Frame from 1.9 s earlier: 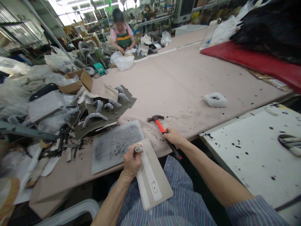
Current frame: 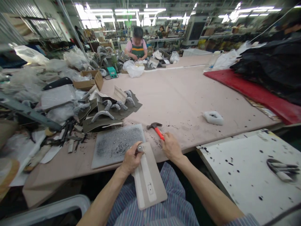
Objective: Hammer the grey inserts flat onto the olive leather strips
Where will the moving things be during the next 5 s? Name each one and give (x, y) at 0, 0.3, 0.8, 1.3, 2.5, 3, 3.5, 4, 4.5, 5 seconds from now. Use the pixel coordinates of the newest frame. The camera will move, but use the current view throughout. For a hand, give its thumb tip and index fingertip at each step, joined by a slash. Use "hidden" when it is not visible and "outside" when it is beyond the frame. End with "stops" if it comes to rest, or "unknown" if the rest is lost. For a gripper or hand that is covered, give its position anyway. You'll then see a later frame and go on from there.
cylindrical metal punch: (140, 149) (136, 145) (122, 142) (106, 137) (120, 151) (107, 144) (108, 144) (109, 145) (111, 142) (131, 130)
olive leather panel with beige back and grey handle: (149, 176) (148, 176) (145, 177) (130, 137) (130, 144) hidden hidden hidden hidden hidden
olive leather panel with beige back and grey handle: (103, 119) (103, 119) (103, 119) (103, 119) (103, 119) (103, 119) (103, 119) (106, 126) (139, 149) (139, 150)
left hand: (141, 152)/(143, 144) (139, 145)/(139, 144) (127, 141)/(124, 140) (110, 136)/(109, 137) (124, 152)/(121, 147) (110, 144)/(109, 141) unknown
right hand: (161, 142)/(161, 140) (151, 163)/(151, 165) (148, 161)/(149, 163) (143, 135)/(138, 136) (137, 143)/(134, 139) unknown

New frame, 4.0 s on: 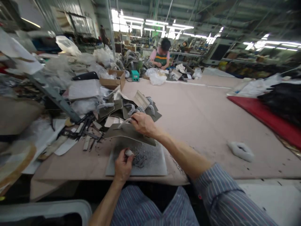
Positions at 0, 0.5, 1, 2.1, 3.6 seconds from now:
red and black claw hammer: (185, 162) (185, 162) (185, 162) (184, 163) (182, 152)
cylindrical metal punch: (129, 153) (133, 152) (153, 142) (158, 145) (159, 145)
olive leather panel with beige back and grey handle: (130, 132) (158, 166) (157, 167) (159, 170) (159, 169)
left hand: (134, 155)/(130, 149) (138, 153)/(133, 147) (157, 144)/(155, 141) (160, 147)/(161, 144) (161, 148)/(162, 148)
right hand: (132, 122)/(131, 121) (160, 160)/(159, 154) (158, 159)/(158, 156) (186, 164)/(186, 163) (179, 155)/(179, 151)

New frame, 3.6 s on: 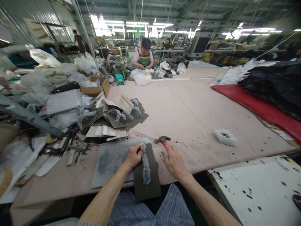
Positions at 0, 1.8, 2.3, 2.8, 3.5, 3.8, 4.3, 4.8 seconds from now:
red and black claw hammer: (168, 149) (174, 158) stops
cylindrical metal punch: (142, 148) (146, 156) (146, 167) (134, 175) (117, 156) stops
olive leather panel with beige back and grey handle: (146, 171) (174, 178) (173, 178) (156, 171) (138, 164) (139, 160) (142, 157) (139, 176)
left hand: (144, 150)/(146, 150) (143, 160)/(148, 154) (142, 171)/(147, 165) (132, 179)/(136, 169) (121, 156)/(122, 155) stops
right hand: (163, 154)/(163, 150) (175, 166)/(171, 162) (172, 165)/(169, 160) (158, 167)/(155, 158) (140, 171)/(138, 159) (144, 150)/(145, 144) (146, 148)/(144, 145) (150, 163)/(147, 161)

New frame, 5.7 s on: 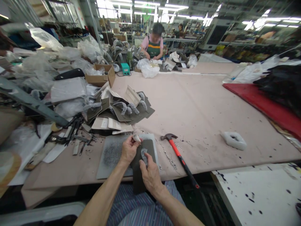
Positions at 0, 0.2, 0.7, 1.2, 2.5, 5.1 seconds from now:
red and black claw hammer: (179, 156) (179, 156) (179, 157) (177, 160) (174, 151) (170, 140)
cylindrical metal punch: (136, 138) (137, 139) (140, 140) (143, 142) (143, 142) (126, 142)
left hand: (141, 141)/(138, 137) (142, 141)/(141, 139) (144, 142)/(143, 140) (145, 145)/(146, 143) (144, 145)/(146, 143) (129, 142)/(129, 141)
right hand: (142, 161)/(143, 153) (143, 161)/(144, 154) (176, 154)/(178, 149) (174, 159)/(175, 158) (174, 150)/(176, 158) (121, 120)/(120, 120)

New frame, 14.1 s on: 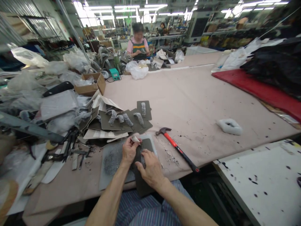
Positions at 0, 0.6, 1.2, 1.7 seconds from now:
red and black claw hammer: (176, 146) (179, 145) (177, 152) (162, 151)
cylindrical metal punch: (135, 139) (138, 141) (141, 143) (140, 144)
left hand: (139, 140)/(136, 138) (141, 141)/(140, 140) (142, 145)/(144, 143) (141, 145)/(143, 144)
right hand: (138, 162)/(140, 155) (181, 153)/(184, 148) (168, 146)/(167, 148) (162, 146)/(166, 151)

